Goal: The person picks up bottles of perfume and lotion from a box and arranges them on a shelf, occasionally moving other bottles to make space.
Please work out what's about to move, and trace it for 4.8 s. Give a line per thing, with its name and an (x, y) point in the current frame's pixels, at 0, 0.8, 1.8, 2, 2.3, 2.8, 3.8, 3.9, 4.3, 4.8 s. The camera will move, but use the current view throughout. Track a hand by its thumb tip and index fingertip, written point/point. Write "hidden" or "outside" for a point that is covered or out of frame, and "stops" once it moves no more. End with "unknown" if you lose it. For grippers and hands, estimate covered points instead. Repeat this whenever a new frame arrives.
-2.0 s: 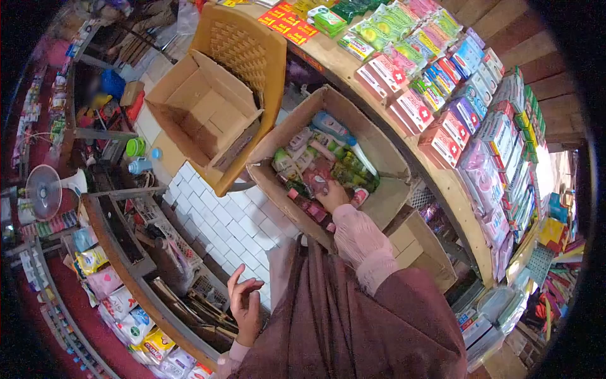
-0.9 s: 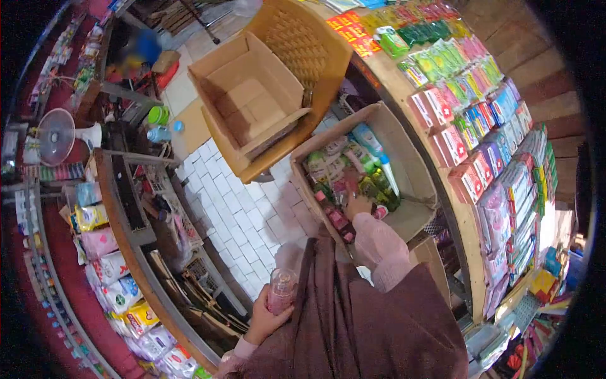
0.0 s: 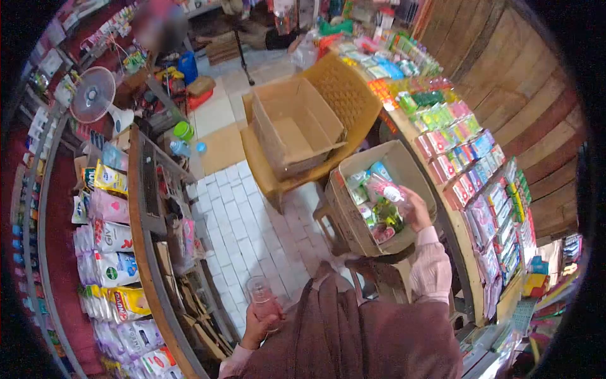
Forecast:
clear pink Fres cologne bottle: (263, 301) (147, 372) outside outside outside outside outside outside hidden hidden
clear pink Fres cologne bottle: (388, 192) (135, 349) hidden hidden hidden hidden hidden hidden hidden hidden
left hand: (276, 316)/(273, 298) outside/(147, 359) outside outside outside outside outside outside unknown
right hand: (408, 196)/(401, 188) (131, 328)/(124, 329) unknown

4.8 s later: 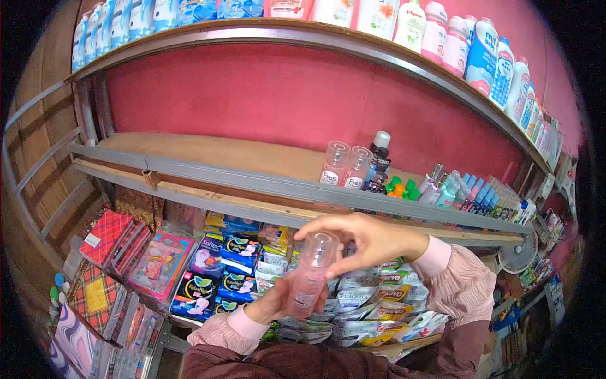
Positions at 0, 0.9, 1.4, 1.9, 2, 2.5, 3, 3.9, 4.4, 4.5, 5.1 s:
clear pink Fres cologne bottle: (311, 275) (320, 254) (362, 172) (359, 122) (357, 129) (346, 143) (356, 145) (388, 150) hidden hidden hidden
left hand: (281, 279)/(324, 275) (312, 286)/(292, 238) (323, 252)/(289, 169) (353, 170)/(367, 142) (354, 171)/(366, 148) (349, 161)/(361, 151) (349, 164)/(363, 151) (319, 288)/(323, 279) outside unknown
right hand: (330, 277)/(299, 238) (340, 254)/(333, 228) (393, 174)/(394, 139) (358, 131)/(356, 112) (360, 140)/(354, 124) (344, 143)/(340, 138) (346, 146)/(341, 146) (417, 270)/(414, 253) outside unknown

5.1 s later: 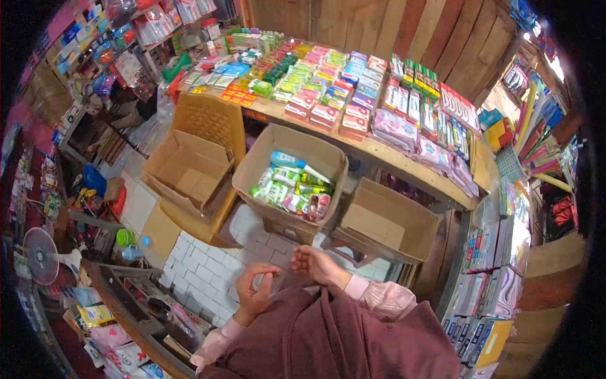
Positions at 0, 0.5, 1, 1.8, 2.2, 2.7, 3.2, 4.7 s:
red bottle with pink cap: (312, 207) (312, 207) (307, 204) (262, 188) (244, 193) (222, 219) outside hidden
olive green bottle: (312, 189) (312, 189) (312, 189) hidden hidden (292, 171) (197, 346) hidden
left hand: (269, 273)/(273, 270) (237, 226)/(241, 225) (244, 182)/(247, 180) (263, 197)/(258, 189) (252, 199)/(250, 198) (228, 225)/(235, 223) outside/(199, 376) unknown
right hand: (304, 247)/(295, 251) (272, 193)/(266, 193) (303, 210)/(313, 191) (292, 159)/(295, 158) (313, 192)/(313, 190) (294, 167)/(297, 164) (190, 341)/(183, 335) unknown

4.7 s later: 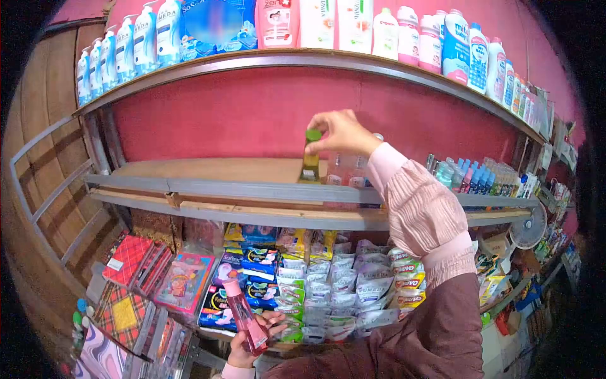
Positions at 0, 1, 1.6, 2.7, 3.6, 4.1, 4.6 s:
red bottle with pink cap: (245, 317) (247, 268) (260, 228) (284, 163) stops
left hand: (242, 333)/(266, 323) (237, 279)/(260, 278) (246, 235)/(278, 249) (238, 257)/(236, 242) (236, 255)/(238, 245) (264, 265)/(267, 254) (372, 356)/(382, 347)
right hand: (309, 151)/(312, 133) (316, 156)/(308, 140) (257, 196)/(256, 188) (290, 154)/(287, 145) (284, 156)/(281, 141) (301, 162)/(299, 120) outside

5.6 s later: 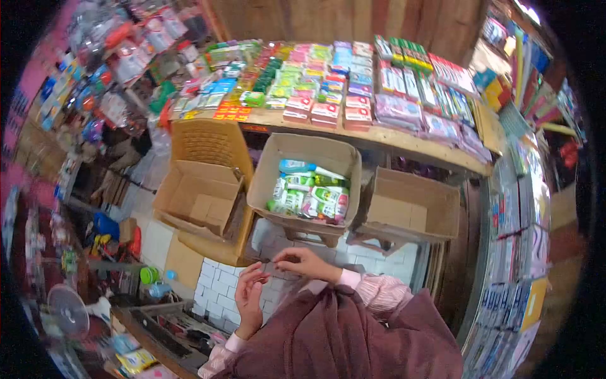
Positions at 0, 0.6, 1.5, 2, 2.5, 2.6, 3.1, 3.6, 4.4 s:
olive green bottle: (329, 180) (329, 180) (322, 180) (281, 167) (251, 199) (252, 203) (222, 249) outside hidden
red bottle with pink cap: hidden (311, 219) (311, 219) (311, 219) (303, 221) (303, 219) (283, 181) outside hidden
left hand: (259, 282)/(262, 272) (241, 228)/(244, 221) (258, 204)/(261, 202) (281, 181)/(272, 167) (257, 201)/(259, 203) (260, 205)/(260, 207) (241, 246)/(226, 244) outside unknown
right hand: (280, 266)/(275, 263) (335, 178)/(337, 181) (335, 173)/(335, 180) (292, 160)/(289, 152) (309, 225)/(309, 215) (308, 225)/(309, 216) (284, 175)/(277, 170) outside unknown

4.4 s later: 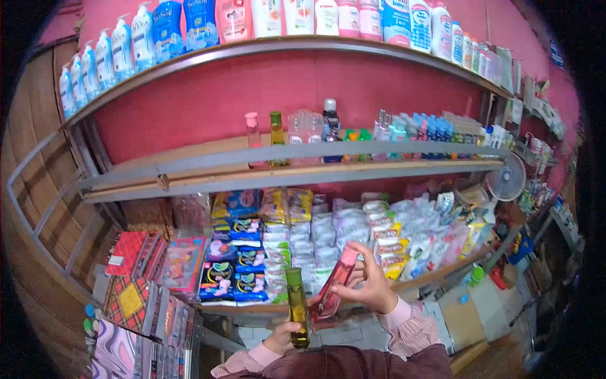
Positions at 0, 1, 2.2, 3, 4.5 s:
olive green bottle: (297, 307) (225, 233) (216, 229) (214, 227) (257, 111)
red bottle with pink cap: (334, 284) (245, 204) (244, 134) (245, 135) (249, 120)
left hand: (297, 326)/(318, 298) (215, 245)/(245, 225) (207, 236)/(227, 217) (206, 236)/(225, 218) (245, 206)/(220, 171)
right hand: (336, 289)/(351, 241) (257, 181)/(250, 169) (247, 113)/(246, 110) (246, 110)/(249, 109) (265, 77)/(261, 67)

